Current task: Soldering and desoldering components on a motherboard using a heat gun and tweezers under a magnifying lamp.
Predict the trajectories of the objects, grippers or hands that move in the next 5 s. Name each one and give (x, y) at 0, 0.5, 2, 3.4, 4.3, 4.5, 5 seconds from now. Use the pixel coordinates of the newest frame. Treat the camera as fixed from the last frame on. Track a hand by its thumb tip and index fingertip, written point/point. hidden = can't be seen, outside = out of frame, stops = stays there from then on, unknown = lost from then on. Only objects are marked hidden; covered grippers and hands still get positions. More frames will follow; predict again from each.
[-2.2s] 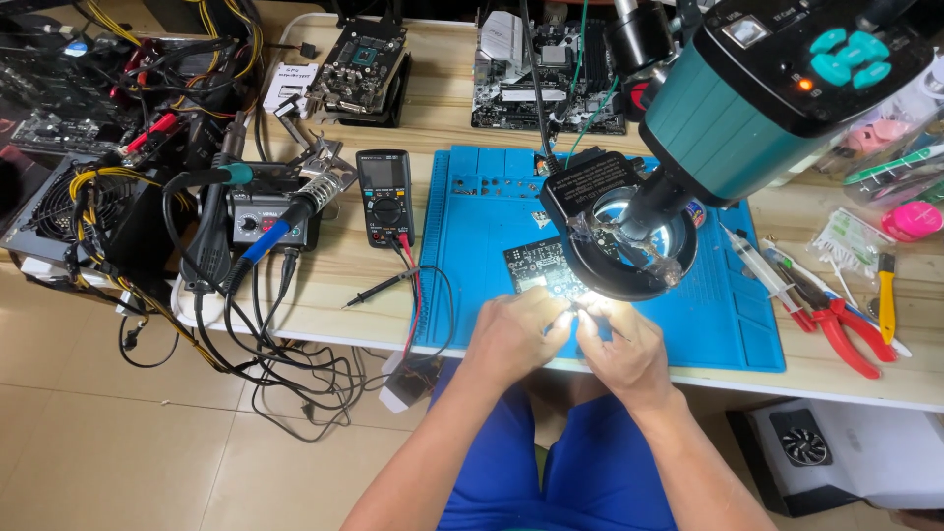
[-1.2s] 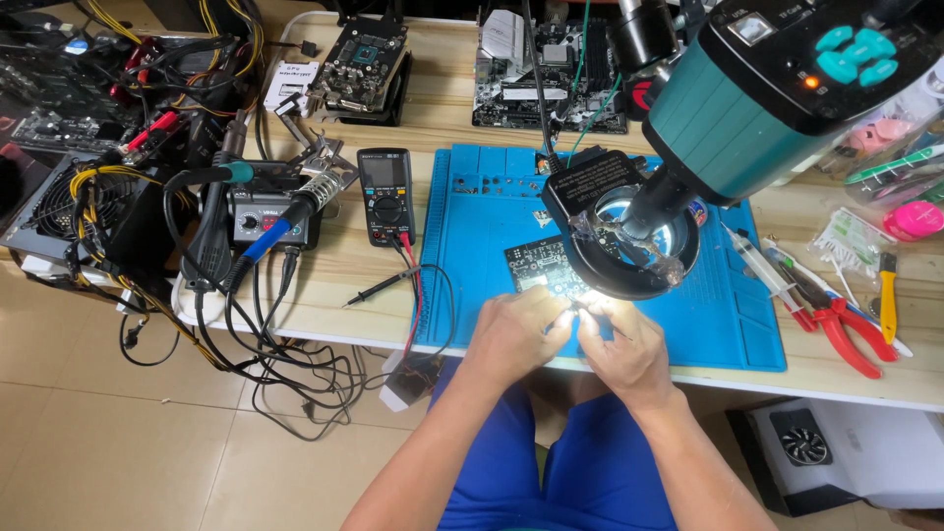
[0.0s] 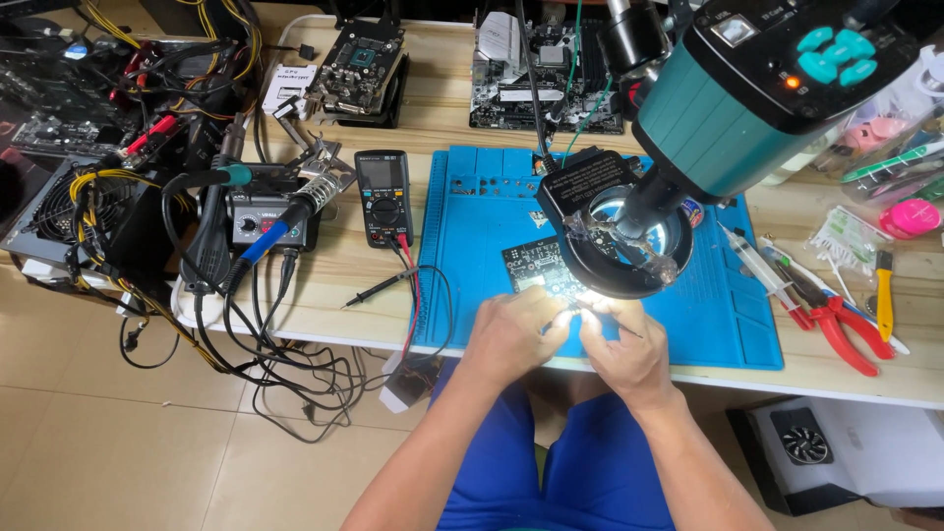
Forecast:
black tweezers: hidden (613, 313) (607, 311) (606, 309) (634, 311) (675, 303) hidden
right hand: (585, 305)/(596, 307) (580, 304)/(596, 306) (578, 305)/(595, 309) (573, 300)/(595, 308) (600, 295)/(612, 301) (639, 293)/(647, 294) (609, 186)/(626, 166)

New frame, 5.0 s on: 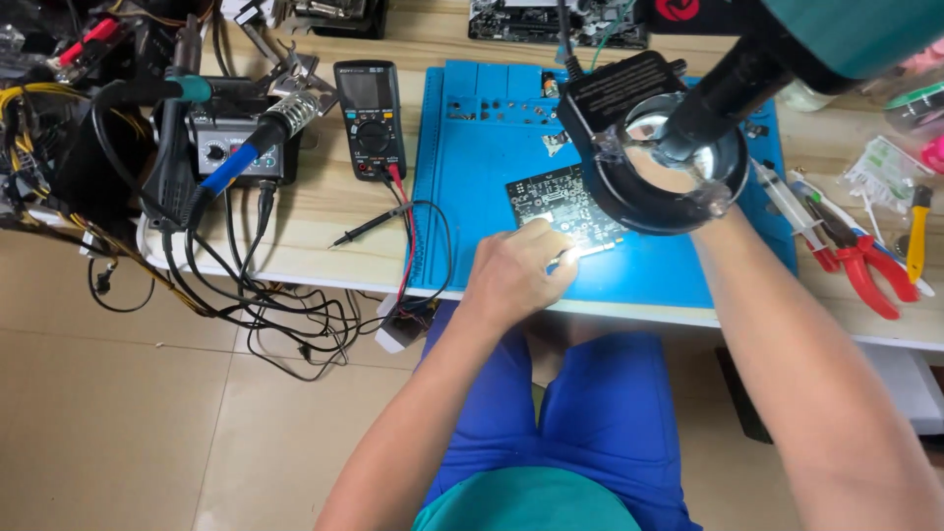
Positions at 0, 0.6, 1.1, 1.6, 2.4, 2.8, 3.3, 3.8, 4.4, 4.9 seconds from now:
black hot air gun: (174, 155) (174, 155) (174, 155) (174, 155) (174, 155) (168, 150) (132, 108) (69, 241) (527, 483) (761, 522)
black tweezers: hidden hidden hidden hidden (738, 228) (750, 243) stops
left hand: (571, 250)/(560, 260) (567, 252)/(558, 262) (568, 251)/(557, 263) (566, 248)/(555, 263) (147, 230)/(112, 212) (188, 188)/(148, 194) (140, 171)/(119, 178) (98, 342)/(66, 334) outside/(469, 497) outside
right hand: (635, 104)/(657, 79) (656, 137)/(687, 102) (660, 84)/(706, 26) (678, 137)/(738, 66) (745, 244)/(746, 222) (750, 258)/(765, 228) (738, 260)/(757, 234) (712, 285)/(729, 266) (542, 482)/(546, 460) (726, 469)/(782, 466)

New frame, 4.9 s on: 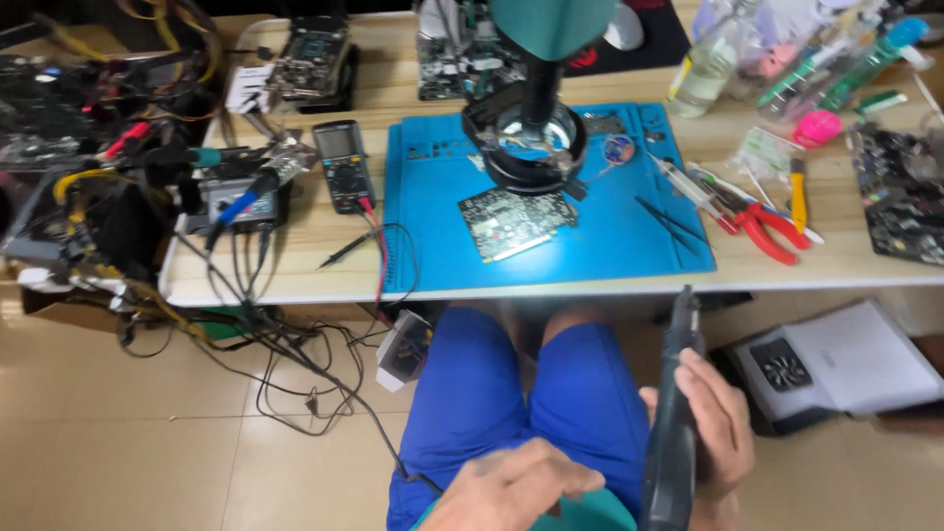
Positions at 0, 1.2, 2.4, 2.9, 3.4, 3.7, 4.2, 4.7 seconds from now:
black hot air gun: (674, 420) (711, 280) (644, 229) (633, 225) stops
left hand: (591, 527)/(600, 479) (494, 286)/(469, 219) (504, 266)/(448, 191) stops
right hand: (646, 388)/(685, 373) (660, 273)/(697, 242) (578, 236)/(607, 210) (575, 234)/(595, 211) (574, 234)/(593, 210) (578, 240)/(599, 214) (572, 232)/(588, 209) (576, 237)/(593, 221)

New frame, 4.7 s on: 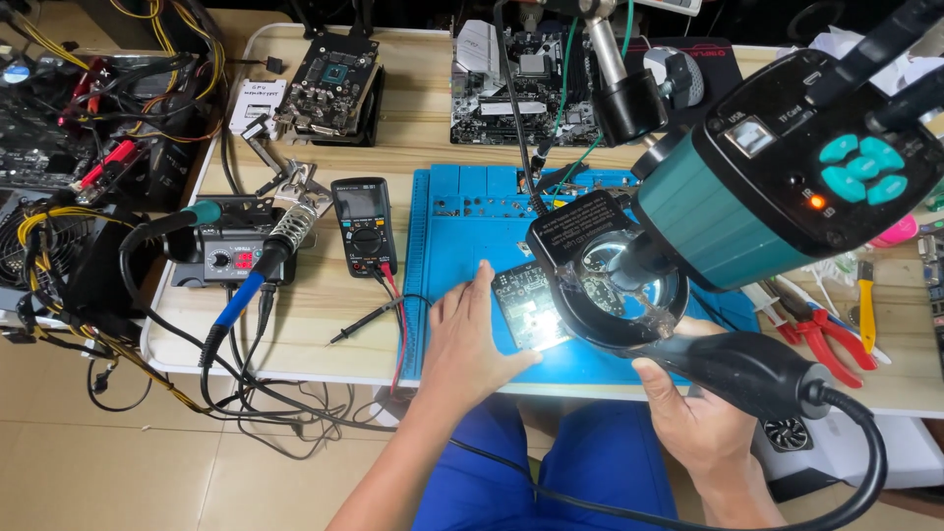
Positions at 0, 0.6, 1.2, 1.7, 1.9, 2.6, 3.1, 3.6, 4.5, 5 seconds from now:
black hot air gun: (710, 361) (712, 361) (733, 368) (723, 364) (724, 361) (729, 363) (722, 360) (715, 362) stops
right hand: (640, 365)/(658, 342) (642, 366)/(658, 341) (651, 367)/(684, 333) (644, 365)/(678, 338) (645, 363)/(681, 336) (646, 362)/(673, 336) (644, 362)/(670, 338) (644, 361)/(667, 338) stops

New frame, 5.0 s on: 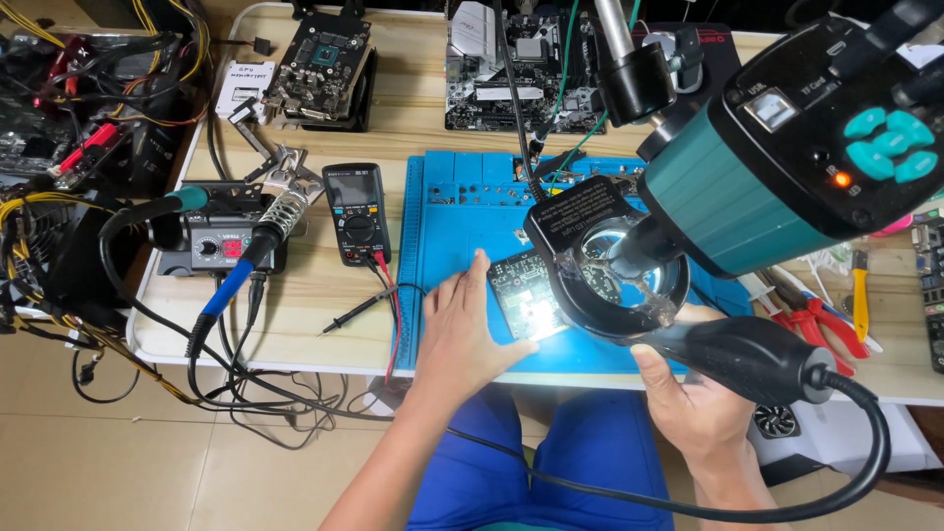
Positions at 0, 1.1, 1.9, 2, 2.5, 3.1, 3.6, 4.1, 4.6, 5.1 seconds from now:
left hand: (537, 348)/(478, 252) (538, 348)/(479, 252) (537, 348)/(481, 252) (538, 349)/(481, 252) (467, 300)/(466, 276) (522, 345)/(492, 267) (525, 345)/(483, 259) stops
right hand: (638, 351)/(658, 329) (638, 350)/(657, 333) (641, 351)/(664, 330) (641, 351)/(657, 330) (652, 355)/(660, 324) (653, 351)/(667, 316) (642, 349)/(674, 321) (640, 347)/(665, 324) (622, 332)/(655, 321) (635, 349)/(655, 324)

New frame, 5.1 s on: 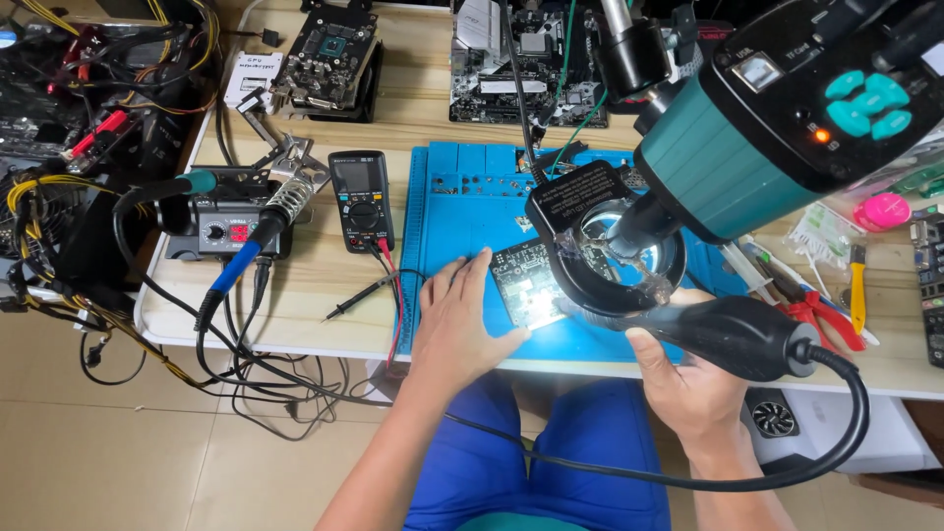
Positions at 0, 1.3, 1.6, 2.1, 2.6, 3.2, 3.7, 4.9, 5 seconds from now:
left hand: (527, 332)/(486, 251) (527, 332)/(489, 254) (527, 333)/(489, 255) (527, 332)/(489, 255) (509, 323)/(489, 284) (503, 324)/(484, 304) stops
right hand: (634, 334)/(655, 311) (635, 331)/(656, 312) (635, 331)/(654, 311) (637, 330)/(653, 313) (643, 329)/(674, 303) (645, 332)/(676, 306) (641, 333)/(675, 309) (639, 334)/(669, 307) (638, 335)/(662, 311)

